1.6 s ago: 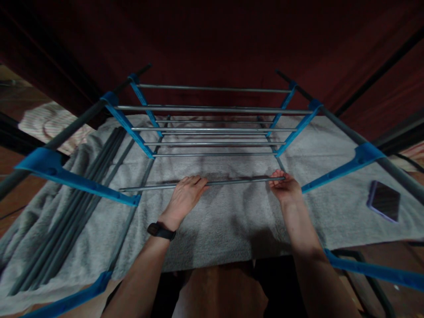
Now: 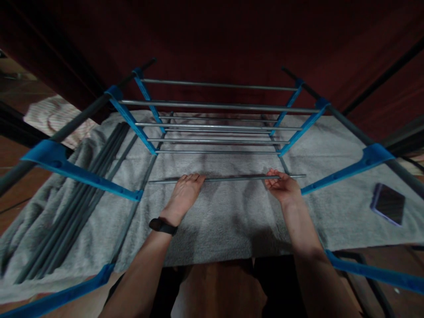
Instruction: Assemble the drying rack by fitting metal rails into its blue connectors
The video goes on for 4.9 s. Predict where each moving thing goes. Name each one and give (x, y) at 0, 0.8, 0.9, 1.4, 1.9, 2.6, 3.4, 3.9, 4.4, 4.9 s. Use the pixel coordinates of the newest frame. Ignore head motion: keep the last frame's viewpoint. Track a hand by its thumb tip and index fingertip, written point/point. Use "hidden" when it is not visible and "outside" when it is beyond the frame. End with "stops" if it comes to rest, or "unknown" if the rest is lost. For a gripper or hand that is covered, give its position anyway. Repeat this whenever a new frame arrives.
right hand: (275, 176)/(278, 172) (268, 173)/(271, 171) (268, 175)/(270, 171) (267, 175)/(271, 171) (268, 174)/(271, 171) (266, 177)/(268, 172) (266, 175)/(268, 171) (265, 176)/(267, 171) (263, 176)/(266, 171) (260, 177)/(263, 172)

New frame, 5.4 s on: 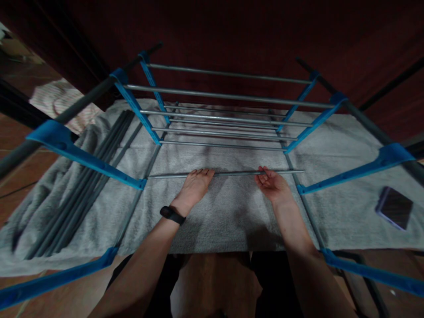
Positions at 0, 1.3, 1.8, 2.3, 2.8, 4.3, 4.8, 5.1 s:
grey metal rail: (227, 173) (218, 172) (220, 173) (228, 168) (209, 160) hidden (228, 154) (219, 163)
left hand: (204, 179)/(213, 176) (208, 174)/(214, 172) (210, 176)/(216, 175) (195, 170)/(202, 167) (182, 161)/(185, 147) unknown
right hand: (264, 173)/(267, 168) (274, 174)/(278, 170) (259, 172)/(261, 168) (266, 169)/(269, 165) (272, 170)/(274, 167) (252, 167)/(251, 162) (258, 166)/(259, 162) (258, 169)/(260, 163)

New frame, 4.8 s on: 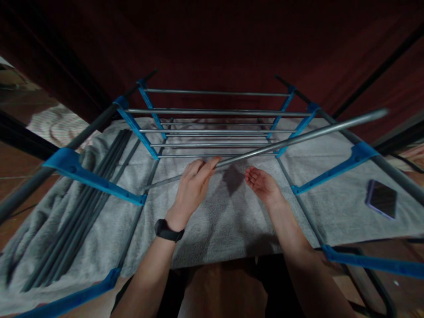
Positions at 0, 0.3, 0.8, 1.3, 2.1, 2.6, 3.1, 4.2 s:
grey metal rail: (224, 163) (216, 173) (204, 179) (211, 180) (218, 187) (218, 187) (218, 189) (220, 190)
left hand: (212, 173)/(220, 159) (211, 178)/(220, 168) (207, 182)/(216, 176) (200, 183)/(203, 180) (204, 189)/(208, 187) (204, 190)/(209, 186) (204, 192)/(209, 189) (202, 194)/(211, 190)
right hand: (253, 172)/(253, 168) (253, 174)/(254, 169) (256, 173)/(258, 170) (263, 180)/(265, 176) (269, 189)/(272, 186) stops

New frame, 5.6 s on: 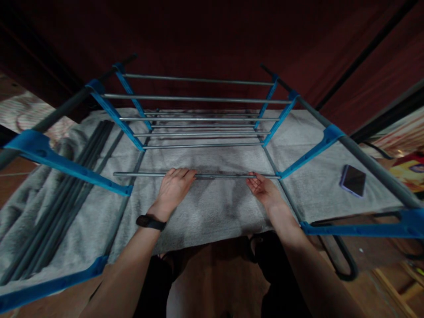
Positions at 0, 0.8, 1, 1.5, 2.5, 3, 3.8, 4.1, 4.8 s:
grey metal rail: (201, 176) (198, 184) (200, 185) (202, 187) (204, 185) (207, 185) stops
left hand: (194, 178)/(196, 174) (193, 189)/(200, 185) (196, 191)/(201, 187) (200, 191)/(201, 186) (202, 191)/(201, 190) (196, 191)/(197, 190) (191, 188)/(193, 189) stops

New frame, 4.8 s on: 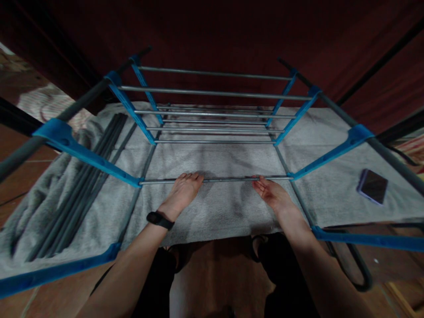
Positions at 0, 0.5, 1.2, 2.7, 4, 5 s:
right hand: (259, 179)/(262, 177) (258, 180)/(262, 177) (258, 180)/(262, 177) (257, 180)/(261, 178) (291, 185)/(293, 181) (287, 182)/(293, 181)

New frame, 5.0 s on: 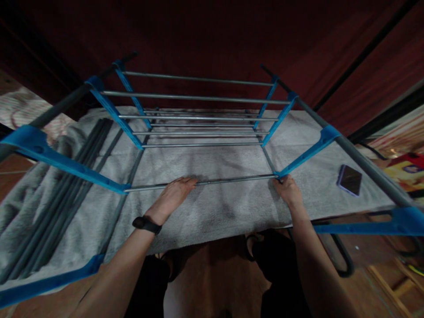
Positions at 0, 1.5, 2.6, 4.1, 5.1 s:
grey metal rail: (204, 182) (206, 183) (207, 182) (208, 169) (210, 179)
drying rack frame with blue connectors: (203, 135) (205, 136) (204, 136) (206, 126) (205, 129)
left hand: (195, 186)/(198, 184) (108, 189)/(92, 193) (127, 194)/(122, 190) (126, 161)/(120, 169) (113, 171)/(105, 181)
right hand: (275, 181)/(280, 179) (274, 181)/(280, 180) (277, 181)/(279, 180) (274, 165)/(275, 164) (286, 173)/(287, 172)

